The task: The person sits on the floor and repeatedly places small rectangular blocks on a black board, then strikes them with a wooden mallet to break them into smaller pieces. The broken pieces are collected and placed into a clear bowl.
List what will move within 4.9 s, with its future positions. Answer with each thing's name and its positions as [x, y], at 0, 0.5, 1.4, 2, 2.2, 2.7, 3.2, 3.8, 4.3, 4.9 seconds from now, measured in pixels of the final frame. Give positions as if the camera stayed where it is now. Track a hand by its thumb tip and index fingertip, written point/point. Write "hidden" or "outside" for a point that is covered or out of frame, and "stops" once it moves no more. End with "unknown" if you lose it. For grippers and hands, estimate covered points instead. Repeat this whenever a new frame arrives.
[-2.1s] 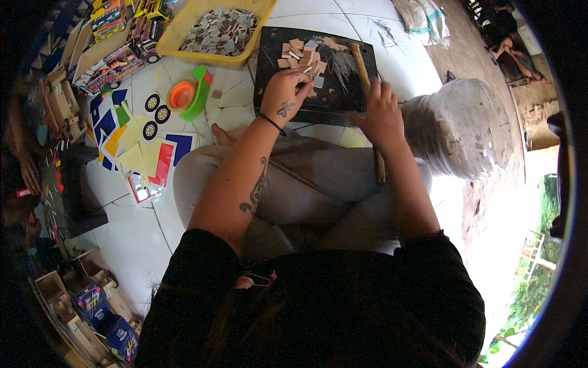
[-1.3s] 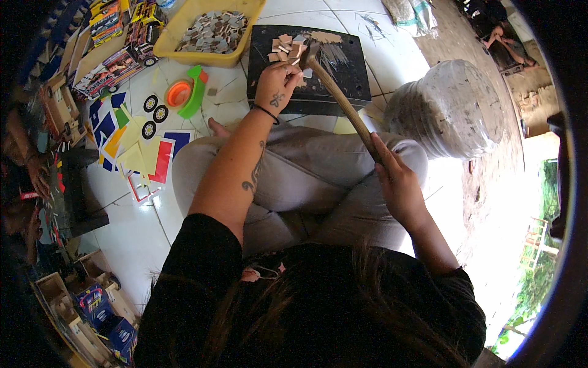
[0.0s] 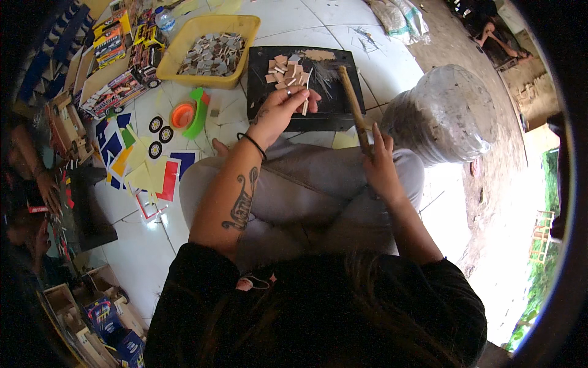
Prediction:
wooden-handled hammer: [356, 110] [358, 135] [358, 135] [358, 135] [358, 135] [363, 107] [340, 122] [365, 107] [366, 120] [361, 124]
small tan wooden piece: [305, 105] [310, 115] [321, 107] [294, 99] [296, 99] [297, 100] [297, 99] [296, 98] [307, 112] [310, 108]
left hand: [306, 94]/[318, 100] [314, 95]/[324, 106] [317, 103]/[318, 113] [289, 97]/[289, 91] [292, 97]/[291, 92] [295, 95]/[292, 95] [295, 96]/[292, 91] [295, 93]/[293, 91] [308, 97]/[318, 105] [312, 97]/[318, 103]
right hand: [365, 148]/[378, 118] [324, 85]/[326, 85] [329, 91]/[324, 98] [295, 87]/[295, 81] [303, 90]/[309, 74] [366, 142]/[371, 120] [374, 173]/[372, 141] [381, 153]/[384, 124] [370, 147]/[376, 119] [317, 88]/[318, 90]

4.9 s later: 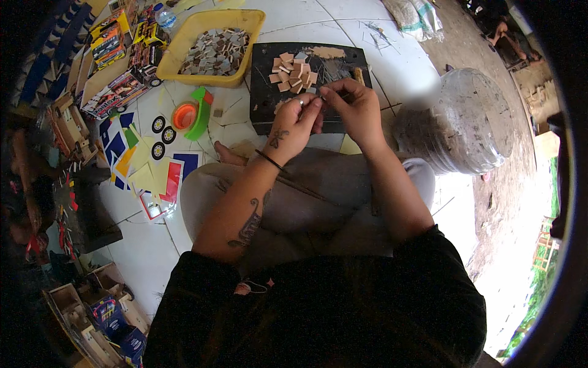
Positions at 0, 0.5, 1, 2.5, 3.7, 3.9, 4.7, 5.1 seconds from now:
wooden-handled hammer: [369, 138] [369, 138] [369, 138] [343, 130] [364, 127] stops
small tan wooden piece: [317, 112] [325, 104] [306, 95] [304, 99] hidden hidden hidden hidden
left hand: [319, 101]/[325, 107] [322, 105]/[325, 105] [312, 100]/[309, 96] [307, 97]/[303, 97] [323, 111]/[319, 113] [313, 104]/[310, 104] [317, 99]/[315, 103] [321, 102]/[320, 108]
right hand: [325, 91]/[326, 93] [336, 90]/[330, 96] [322, 86]/[326, 86] [373, 174]/[367, 137] [327, 100]/[324, 98] [323, 93]/[322, 95] [324, 89]/[321, 92] [328, 89]/[324, 98]

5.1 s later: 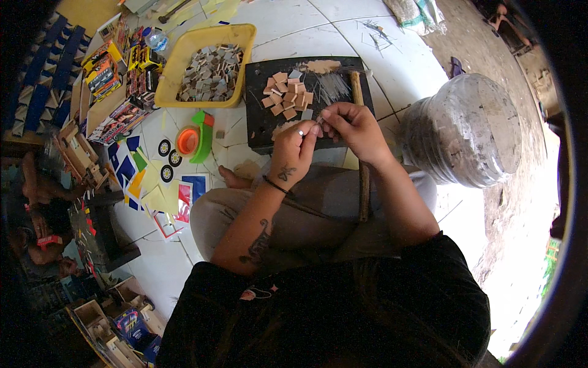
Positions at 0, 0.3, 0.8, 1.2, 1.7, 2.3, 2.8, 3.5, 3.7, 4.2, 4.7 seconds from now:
large clear plastic jug of wood pieces: [462, 131] [462, 131] [462, 131] [455, 138] [446, 105] [445, 104] [448, 104] [432, 92] [428, 87] [440, 98] [460, 120]
left hand: [316, 128]/[316, 132] [311, 123]/[312, 122] [293, 125]/[292, 114] [287, 116]/[283, 114] [279, 117]/[275, 114] [281, 114]/[275, 110] [283, 114]/[277, 111] [283, 114]/[278, 111] [282, 115]/[278, 111] [285, 115]/[282, 112] [283, 120]/[283, 118]
right hand: [322, 114]/[319, 123] [321, 110]/[322, 113] [303, 122]/[306, 109] [472, 150]/[497, 139] [486, 62]/[492, 65] [483, 50]/[492, 53] [490, 59]/[497, 64] [443, 33]/[459, 35] [434, 26]/[450, 26] [457, 48]/[470, 59] [447, 95]/[475, 83]

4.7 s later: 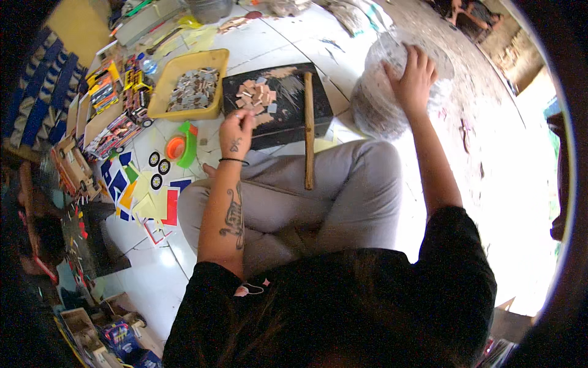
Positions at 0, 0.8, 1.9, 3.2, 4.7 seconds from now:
large clear plastic jug of wood pieces: [401, 86] [396, 78] [396, 78] [413, 102] [443, 162]
left hand: [253, 114]/[253, 113] [299, 135]/[297, 134] [247, 106]/[242, 103] [399, 57]/[408, 46] [432, 145]/[457, 134]
right hand: [379, 65]/[400, 48] [323, 85]/[317, 87] [287, 109]/[288, 94] [455, 119]/[458, 124] [431, 131]/[436, 130]

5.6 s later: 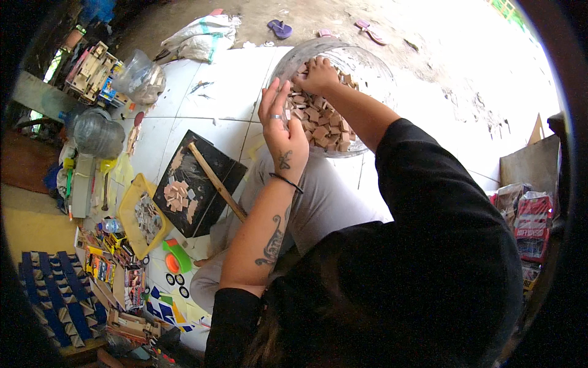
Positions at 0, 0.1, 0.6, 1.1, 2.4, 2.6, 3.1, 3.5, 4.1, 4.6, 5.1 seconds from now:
large clear plastic jug of wood pieces: [333, 98] [334, 98] [315, 89] [326, 95] [324, 97] [323, 96] [334, 102] stops
left hand: [288, 121]/[288, 84] [287, 121]/[287, 84] [278, 115]/[264, 84] [287, 122]/[281, 89] [285, 124]/[278, 91] [285, 123]/[275, 91] [292, 125]/[290, 90] [291, 124]/[288, 89] [296, 124]/[295, 88] unknown
right hand: [292, 80]/[309, 61] [286, 83]/[304, 62] [296, 93]/[296, 87] [310, 79]/[317, 65] [302, 152]/[288, 126] [338, 112]/[325, 100] [353, 85]/[339, 86] [328, 99]/[326, 93] [320, 101]/[320, 95] [315, 86]/[310, 85] [317, 101]/[311, 98]

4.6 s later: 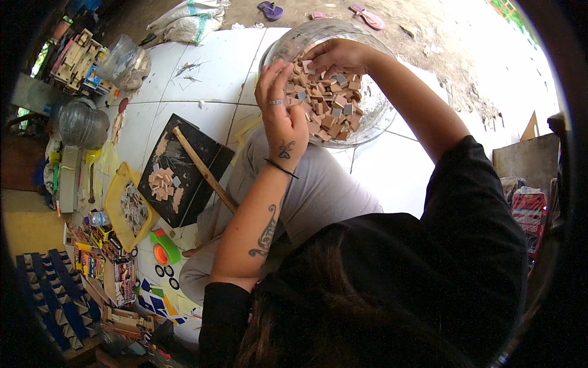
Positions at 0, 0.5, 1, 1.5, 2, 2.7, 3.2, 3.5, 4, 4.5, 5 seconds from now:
large clear plastic jug of wood pieces: [331, 83] [332, 83] [329, 81] [330, 81] [326, 79] [312, 86] [303, 90] [297, 66] [279, 73] [305, 42] [295, 54]
handful of grey square tiles: hidden hidden hidden hidden hidden hidden [156, 135] [171, 208] [172, 215] [169, 210] [169, 210]
right hand: [308, 66]/[302, 65] [310, 82]/[303, 79] [309, 82]/[309, 80] [337, 116]/[340, 104] [350, 94]/[347, 88] [353, 95]/[359, 90] [158, 168]/[165, 142] [176, 213]/[173, 201] [176, 219]/[166, 209] [149, 177]/[142, 175] [168, 179]/[160, 180]

